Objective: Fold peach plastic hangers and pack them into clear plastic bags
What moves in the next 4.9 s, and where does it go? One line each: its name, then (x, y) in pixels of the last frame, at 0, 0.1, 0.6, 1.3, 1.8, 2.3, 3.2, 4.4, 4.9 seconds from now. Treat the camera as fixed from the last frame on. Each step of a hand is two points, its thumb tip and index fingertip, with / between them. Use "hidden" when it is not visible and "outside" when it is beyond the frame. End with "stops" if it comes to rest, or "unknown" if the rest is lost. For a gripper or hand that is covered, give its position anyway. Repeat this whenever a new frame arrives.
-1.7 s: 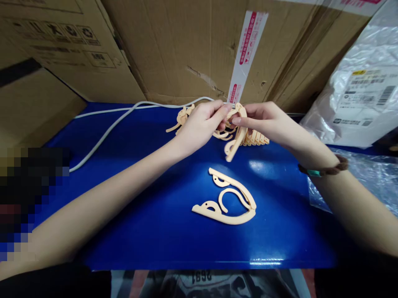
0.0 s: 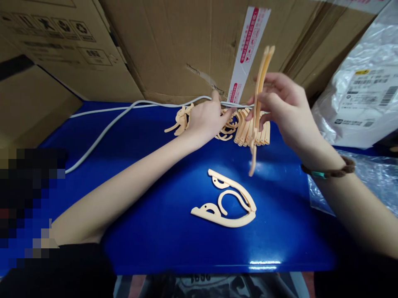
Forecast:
peach folding plastic hanger: (258, 103) (266, 89) (239, 91) (262, 95) hidden hidden hidden hidden hidden
peach folding plastic hanger: (228, 201) (228, 201) (228, 201) (228, 201) (228, 201) (236, 185) (245, 141) (222, 103) (225, 127)
left hand: (233, 108)/(224, 107) (239, 101)/(234, 117) (219, 96)/(224, 107) (219, 99)/(216, 114) (227, 157)/(229, 144) (231, 175)/(223, 170) (232, 117)/(222, 128) (230, 108)/(232, 104) (246, 127)/(239, 128)
right hand: (255, 99)/(255, 83) (261, 90)/(272, 73) (261, 91)/(263, 94) (258, 89)/(257, 101) (262, 124)/(259, 125) (253, 136)/(248, 134) (235, 124)/(238, 128) (271, 99)/(268, 81) (249, 118)/(248, 115)

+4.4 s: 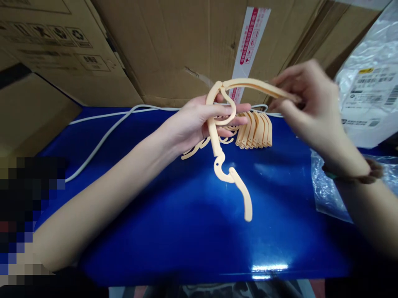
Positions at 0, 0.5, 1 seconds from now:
peach folding plastic hanger: (223, 108) (226, 132) (240, 152)
left hand: (231, 113)/(233, 108) (247, 132)/(240, 133) (258, 154)/(250, 157)
right hand: (273, 102)/(269, 83) (250, 122)/(249, 118) (272, 109)/(268, 114)

